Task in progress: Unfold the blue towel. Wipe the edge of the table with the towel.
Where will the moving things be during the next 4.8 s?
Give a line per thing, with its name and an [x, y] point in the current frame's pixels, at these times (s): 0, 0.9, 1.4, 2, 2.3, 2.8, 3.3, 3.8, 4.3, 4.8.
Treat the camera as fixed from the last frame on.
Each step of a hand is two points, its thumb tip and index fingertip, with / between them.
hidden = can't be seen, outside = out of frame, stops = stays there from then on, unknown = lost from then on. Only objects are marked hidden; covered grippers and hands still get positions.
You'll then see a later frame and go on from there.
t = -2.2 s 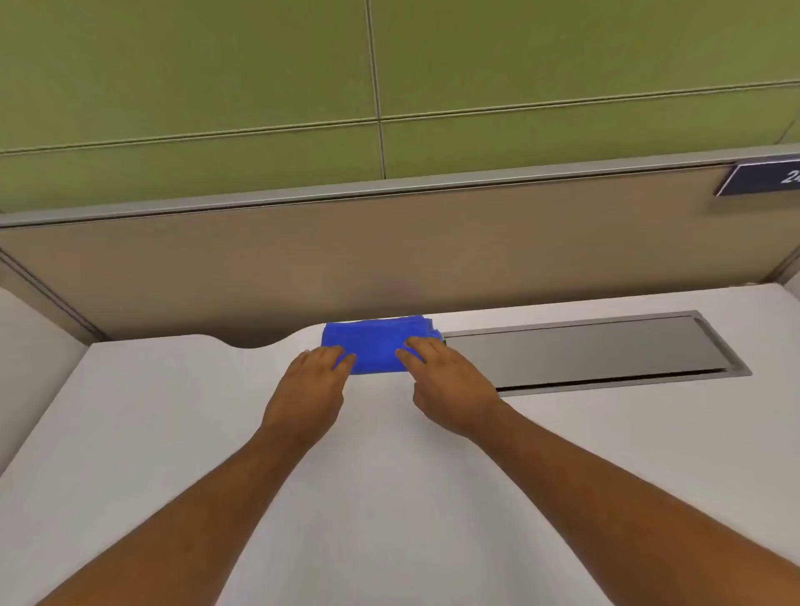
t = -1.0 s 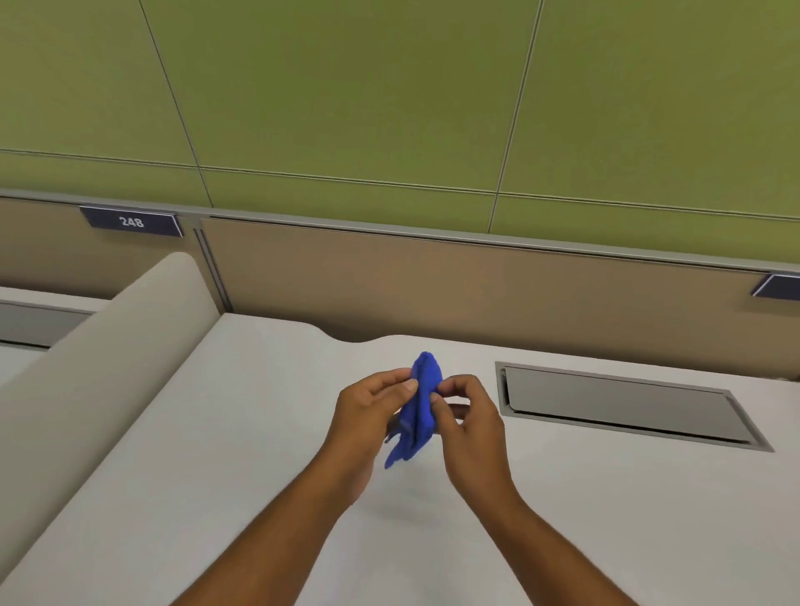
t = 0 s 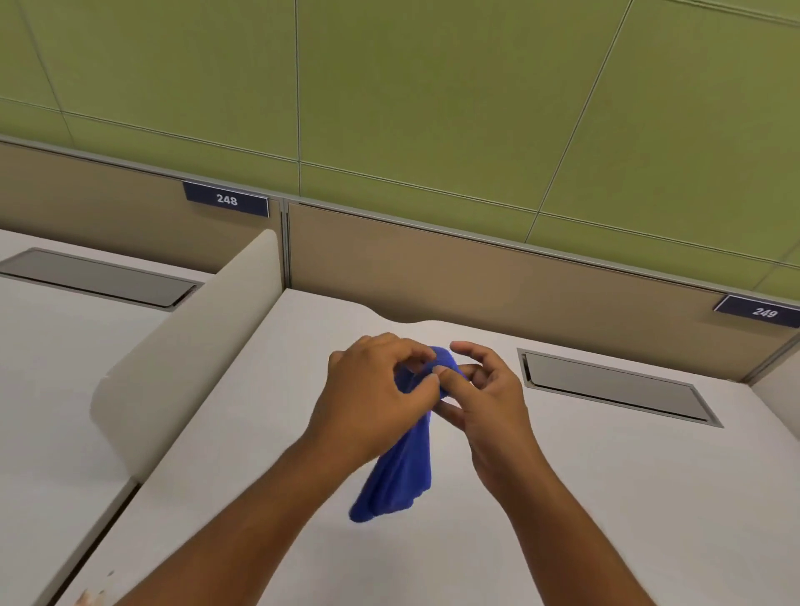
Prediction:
blue towel: [402, 450] [385, 405] [322, 423] outside outside outside [165, 601] outside outside outside
left hand: [437, 374]/[439, 359] [385, 310]/[414, 313] [272, 362]/[286, 341] outside outside outside outside outside outside outside
right hand: [437, 369]/[449, 345] [424, 385]/[417, 348] [357, 422]/[364, 411] [311, 496]/[307, 487] [234, 562]/[224, 529] outside outside/[101, 605] outside outside outside

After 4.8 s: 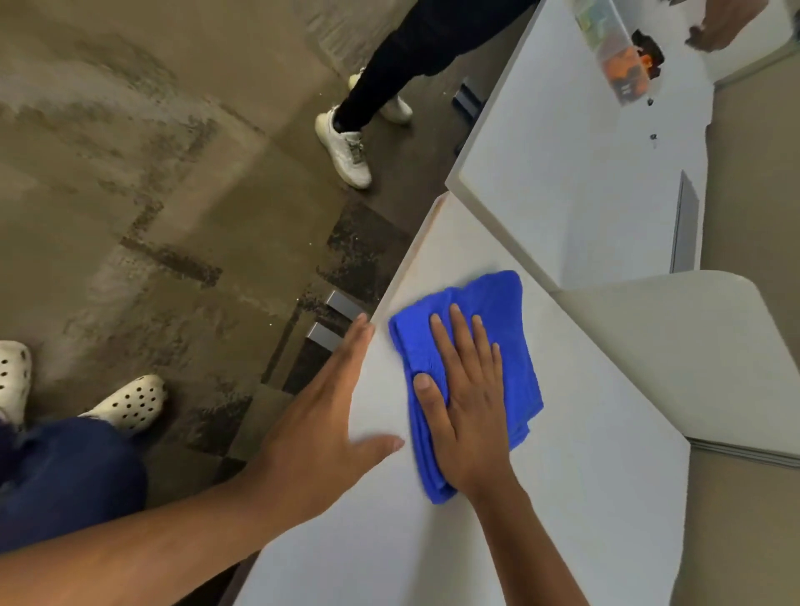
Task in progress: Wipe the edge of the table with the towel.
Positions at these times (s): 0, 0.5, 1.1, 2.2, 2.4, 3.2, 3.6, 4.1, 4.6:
blue towel: [466, 375] [451, 278] [466, 259] [468, 267] [465, 260] [454, 298] [471, 262] [455, 317] [465, 392]
left hand: [403, 439]/[371, 322] [406, 431]/[359, 312] [406, 446]/[368, 314] [403, 442]/[370, 318] [405, 443]/[374, 319] [408, 439]/[372, 312] [403, 444]/[372, 318] [395, 470]/[361, 337] [388, 499]/[350, 353]
right hand: [423, 369]/[436, 315] [410, 242]/[432, 206] [430, 217]/[455, 186] [429, 232]/[455, 199] [422, 224]/[450, 192] [415, 272]/[443, 236] [443, 228]/[469, 199] [417, 281]/[446, 246] [422, 376]/[439, 328]

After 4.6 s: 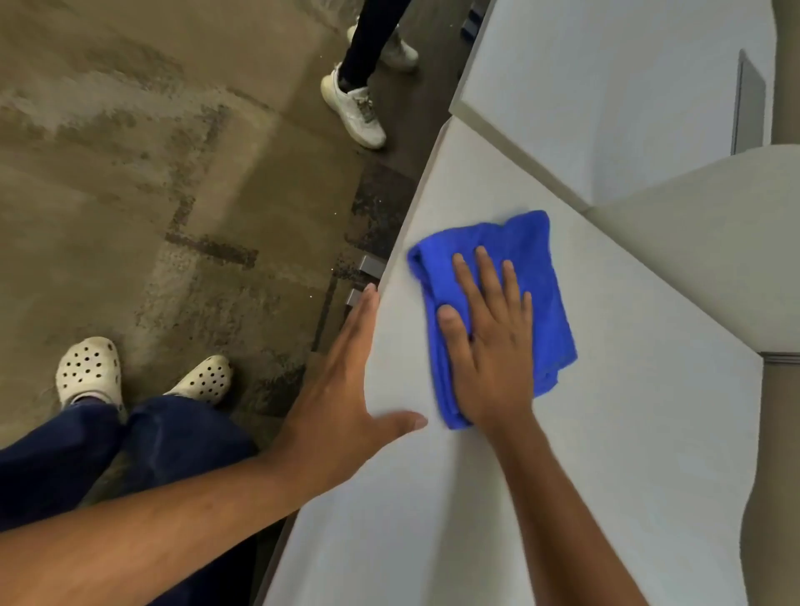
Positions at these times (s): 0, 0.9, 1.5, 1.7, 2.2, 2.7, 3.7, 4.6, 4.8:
blue towel: [492, 315] [524, 225] [476, 158] [445, 162] [444, 142] [422, 188] [429, 180] [450, 206] [440, 191]
left hand: [426, 420]/[370, 287] [431, 404]/[371, 282] [424, 402]/[365, 286] [423, 405]/[363, 285] [425, 402]/[365, 286] [424, 404]/[367, 290] stops
right hand: [447, 304]/[459, 257] [489, 202]/[505, 166] [447, 122]/[439, 128] [411, 188]/[405, 190] [405, 124]/[427, 155] [390, 228]/[396, 229] [391, 210]/[404, 206] [399, 223]/[410, 194] [408, 157]/[414, 157]

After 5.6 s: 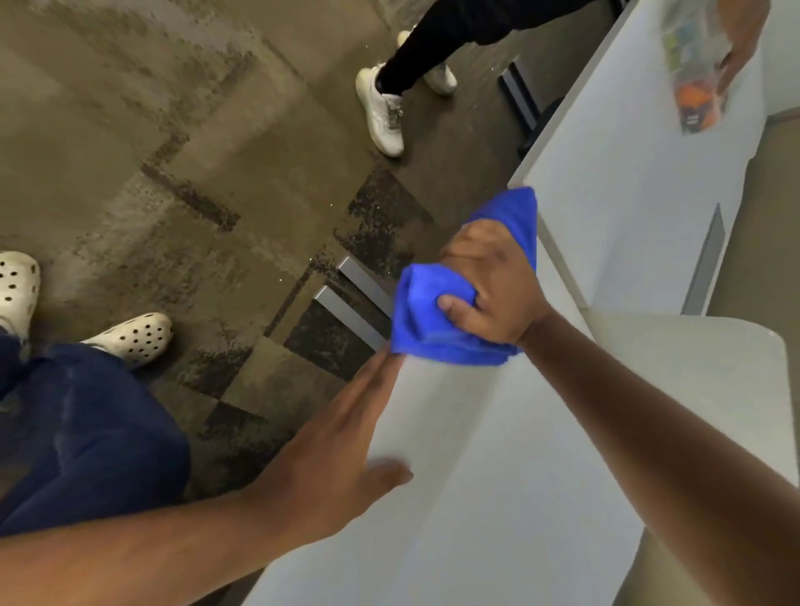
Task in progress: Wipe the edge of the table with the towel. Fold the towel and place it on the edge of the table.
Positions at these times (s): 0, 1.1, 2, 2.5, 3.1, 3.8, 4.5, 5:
blue towel: [462, 290] [487, 275] [454, 307] [506, 241] [474, 359] [483, 379] [503, 357] [749, 460]
left hand: [414, 468]/[402, 342] [418, 472]/[393, 341] [417, 458]/[385, 343] [423, 459]/[380, 341] [415, 492]/[402, 342] [536, 301]/[539, 281] [581, 310]/[588, 307] [751, 374]/[770, 374]
right hand: [435, 281]/[444, 270] [460, 247]/[505, 209] [425, 277]/[426, 250] [520, 197]/[503, 220] [457, 334]/[497, 304] [480, 325]/[510, 310] [559, 429]/[552, 421] [708, 563]/[743, 561]

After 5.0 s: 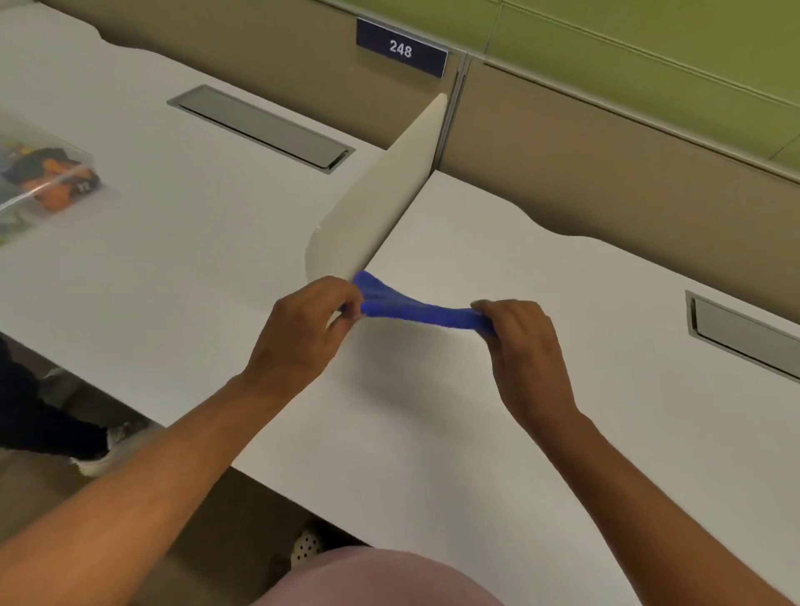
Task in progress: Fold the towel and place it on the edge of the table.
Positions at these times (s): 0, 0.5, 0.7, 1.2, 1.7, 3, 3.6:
blue towel: [415, 309] [422, 423] [422, 423] [430, 397] [426, 395] [482, 393] [622, 395]
left hand: [352, 310]/[349, 309] [350, 468]/[368, 455] [353, 467]/[362, 451] [369, 377]/[369, 373] [381, 360]/[373, 353] [446, 346]/[446, 339] [584, 370]/[621, 360]
right hand: [487, 330]/[482, 308] [472, 504]/[468, 481] [472, 499]/[469, 469] [482, 409]/[484, 398] [476, 395]/[487, 376] [548, 381]/[525, 376] [651, 419]/[638, 397]

